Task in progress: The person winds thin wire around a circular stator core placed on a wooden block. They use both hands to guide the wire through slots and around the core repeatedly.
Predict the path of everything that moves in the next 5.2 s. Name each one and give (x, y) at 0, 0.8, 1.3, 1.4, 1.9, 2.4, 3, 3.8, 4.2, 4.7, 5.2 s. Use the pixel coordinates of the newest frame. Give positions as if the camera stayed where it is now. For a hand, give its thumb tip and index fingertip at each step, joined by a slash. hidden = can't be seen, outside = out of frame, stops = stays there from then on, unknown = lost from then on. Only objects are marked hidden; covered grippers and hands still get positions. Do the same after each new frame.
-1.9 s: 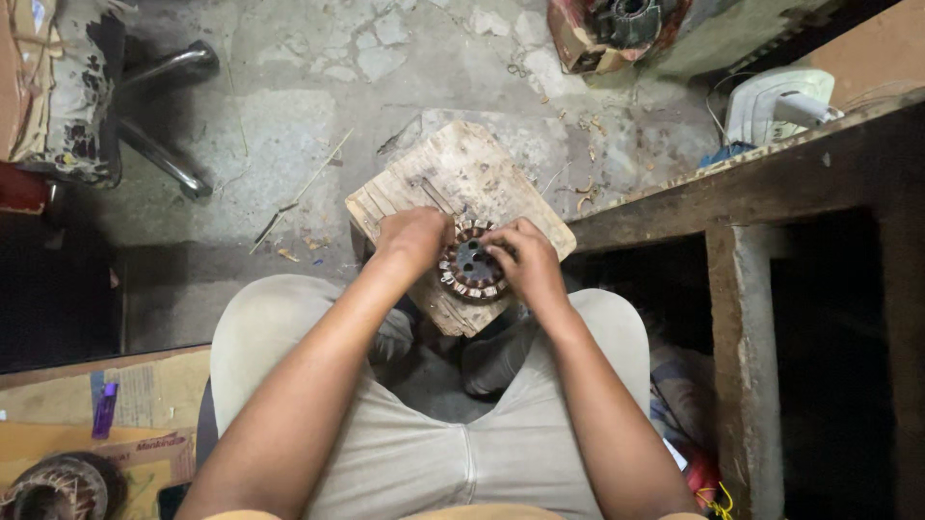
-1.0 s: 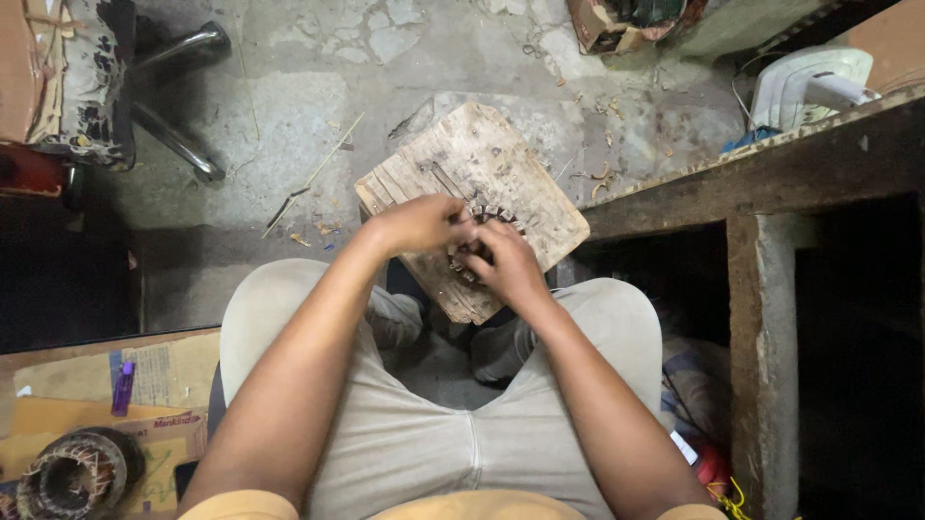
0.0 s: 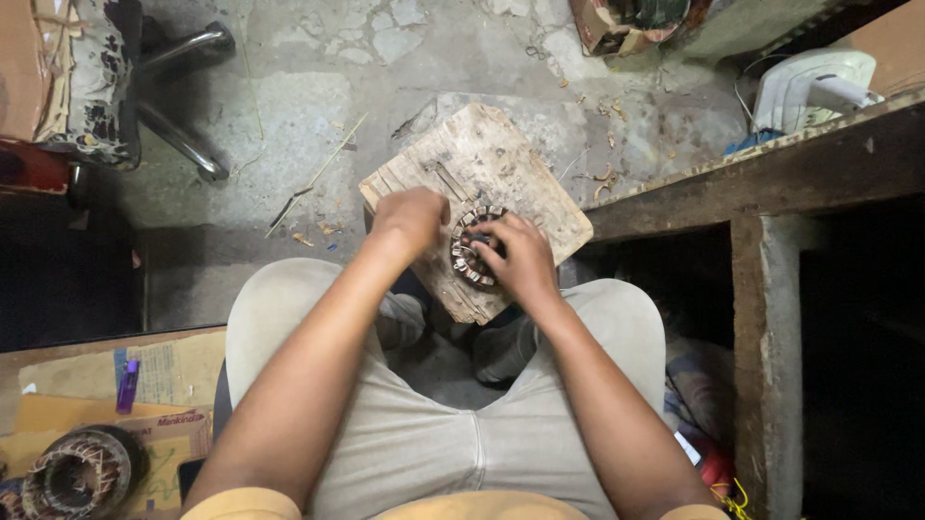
left hand: (439, 233)/(439, 224) (474, 234)/(466, 226) (444, 236)/(442, 234) (446, 235)/(445, 234) (444, 245)/(441, 237) (467, 247)/(454, 236) (432, 235)/(431, 230) (447, 246)/(447, 239) (463, 254)/(455, 234) (458, 240)/(440, 221) (454, 252)/(451, 238)
right hand: (474, 248)/(476, 232) (468, 258)/(468, 247) (511, 219)/(527, 223) (495, 226)/(510, 224) (474, 244)/(479, 230) (476, 249)/(475, 229) (464, 256)/(460, 242) (480, 238)/(479, 216) (473, 248)/(470, 217) (458, 261)/(456, 226) (462, 241)/(458, 236)

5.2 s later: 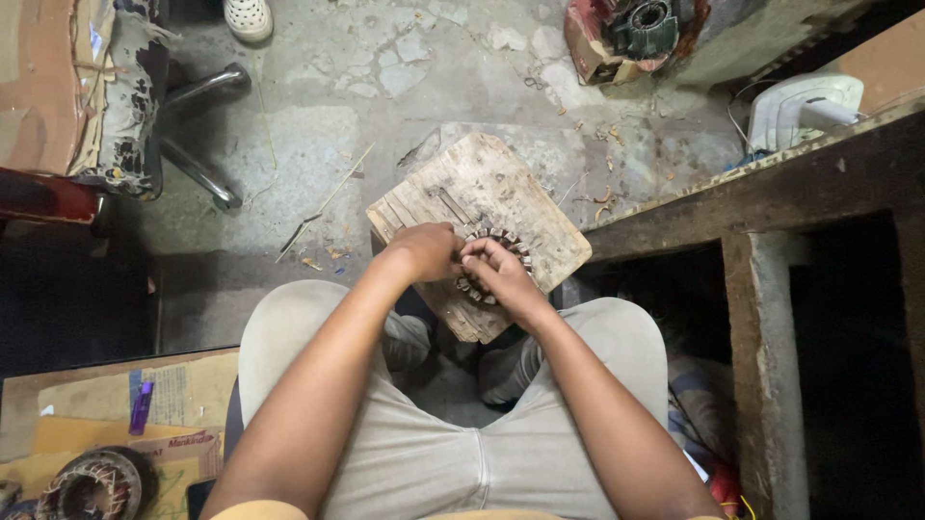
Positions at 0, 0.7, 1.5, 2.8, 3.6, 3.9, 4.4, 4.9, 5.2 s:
thin white wire: (465, 256) (496, 264) (481, 269) (473, 267) (452, 253) (457, 255) (458, 264) stops
left hand: (459, 273)/(456, 260) (444, 264)/(442, 258) (441, 268)/(438, 257) (463, 274)/(449, 263) (429, 233)/(421, 229) (439, 241)/(431, 238) (445, 240)/(430, 236) (448, 247)/(431, 240) (451, 257)/(434, 247)
right hand: (467, 262)/(463, 257) (542, 232)/(564, 215) (492, 252)/(493, 236) (480, 268)/(485, 256) (454, 273)/(457, 263) (454, 278)/(462, 263) (462, 274)/(466, 263) stops

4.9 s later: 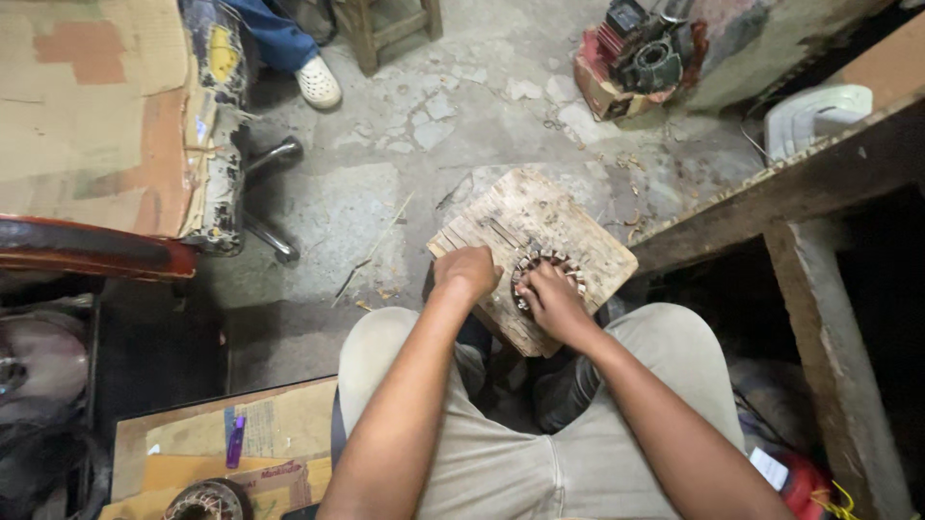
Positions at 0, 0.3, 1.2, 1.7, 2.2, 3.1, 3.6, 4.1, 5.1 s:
thin white wire: (517, 282) (517, 281) (517, 282) (517, 285) (516, 282) (516, 284) (521, 284) (523, 280) (543, 281)
left hand: (502, 269)/(483, 265) (504, 278)/(486, 271) (492, 296)/(493, 288) (501, 292)/(500, 284) (498, 292)/(500, 284) (502, 297)/(507, 286) (506, 292)/(505, 281) (502, 296)/(495, 287) (494, 280)/(489, 277)
right hand: (520, 288)/(523, 285) (523, 293)/(523, 286) (533, 282)/(531, 270) (527, 294)/(534, 286) (523, 288)/(528, 279) (527, 287)/(531, 277) (522, 288)/(531, 282) (526, 283)/(536, 277) (578, 254)/(589, 249)

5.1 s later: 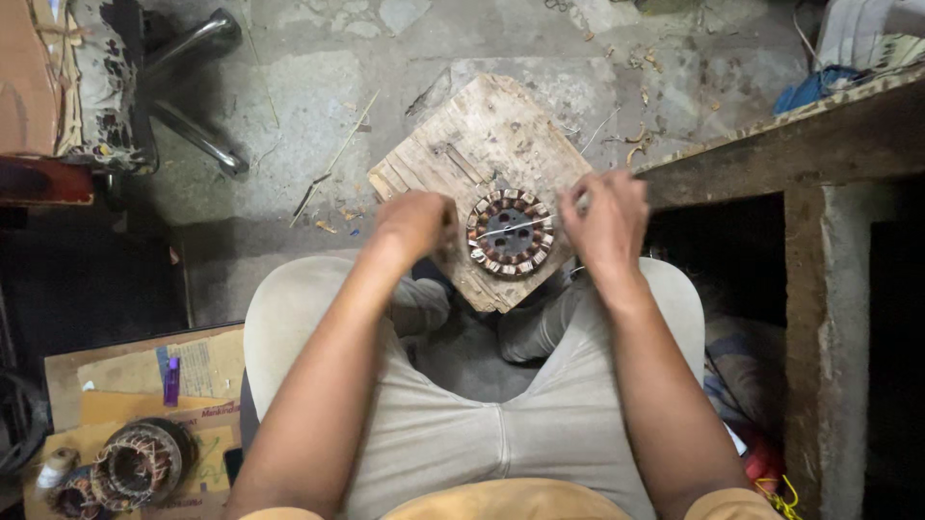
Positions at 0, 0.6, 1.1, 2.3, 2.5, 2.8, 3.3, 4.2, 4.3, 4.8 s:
thin white wire: (512, 228) (484, 231) (474, 234) (509, 223) (489, 227) (479, 221) (467, 229) (478, 231) (469, 226) (490, 226)
left hand: (454, 223)/(450, 218) (477, 239)/(466, 228) (454, 243)/(451, 230) (457, 226)/(452, 218) (456, 221)/(456, 218) (482, 228)/(462, 215) (444, 238)/(444, 224) (471, 212)/(458, 214) (458, 196)/(448, 199) (458, 227)/(460, 218)
right hand: (557, 198)/(572, 193) (485, 231)/(487, 214) (471, 244)/(478, 235) (564, 183)/(575, 171) (495, 212)/(496, 202) (479, 226)/(478, 215) (460, 248)/(468, 239) (481, 232)/(481, 219) (471, 241)/(471, 228) (496, 212)/(496, 205)

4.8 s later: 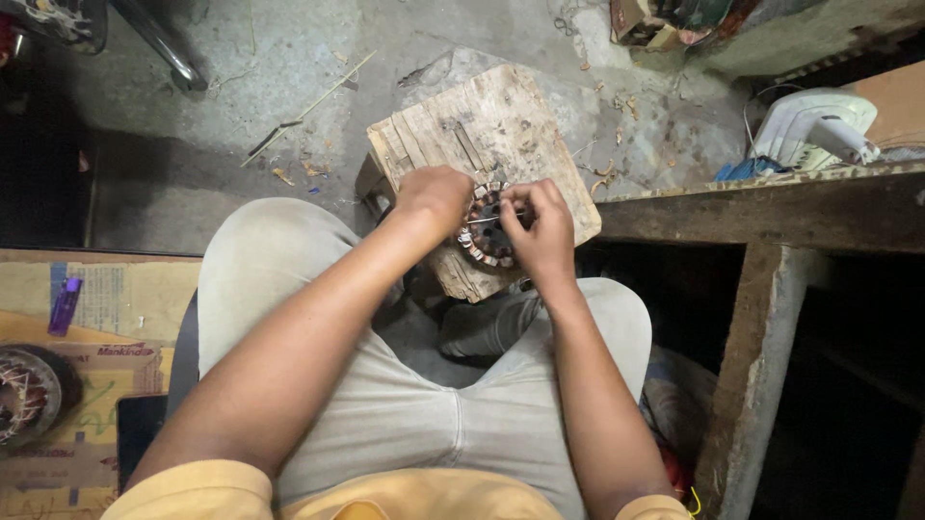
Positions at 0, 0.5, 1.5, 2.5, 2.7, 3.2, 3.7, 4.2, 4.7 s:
thin white wire: (487, 220) (482, 216) (476, 218) (509, 218) (508, 220) (477, 228) (475, 231) (507, 226) (479, 231)
left hand: (452, 213)/(453, 205) (474, 225)/(460, 213) (475, 216)/(449, 211) (448, 214)/(443, 205) (453, 212)/(451, 207) (469, 192)/(454, 187) (447, 235)/(457, 224) (455, 222)/(454, 218) (456, 184)/(452, 180)
right hand: (502, 207)/(503, 200) (477, 239)/(480, 220) (483, 222)/(487, 204) (578, 194)/(598, 185) (535, 200)/(551, 175) (473, 235)/(475, 218) (482, 224)/(498, 239) (551, 199)/(574, 168) (468, 238)/(476, 223)

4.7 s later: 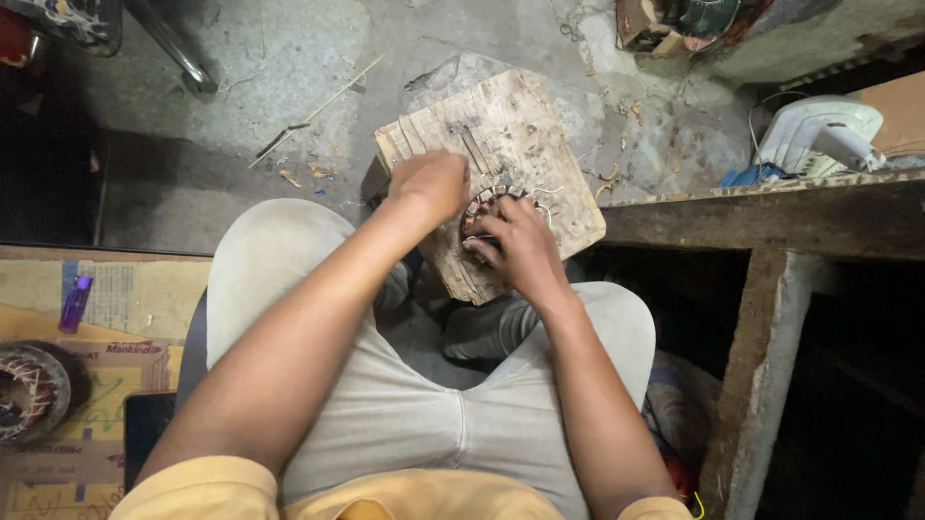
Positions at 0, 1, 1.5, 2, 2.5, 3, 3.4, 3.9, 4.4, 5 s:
thin white wire: (483, 237) (508, 235) (551, 199) (490, 234) (482, 238) (525, 226) (514, 193) (511, 194) (511, 226) (508, 202)
left hand: (460, 190)/(456, 186) (467, 230)/(465, 224) (457, 201)/(456, 198) (454, 222)/(455, 219) (455, 230)/(455, 227) (466, 235)/(468, 227) (459, 195)/(459, 195) (453, 226)/(449, 218) (456, 229)/(457, 224) (477, 243)/(465, 226)
right hand: (472, 244)/(480, 229) (528, 205)/(540, 186) (473, 248)/(473, 234) (479, 243)/(491, 218) (511, 233)/(509, 255) (555, 203)/(567, 176) (473, 257)/(482, 227) (484, 229)/(490, 251) (574, 200)/(604, 178) (484, 254)/(491, 232)

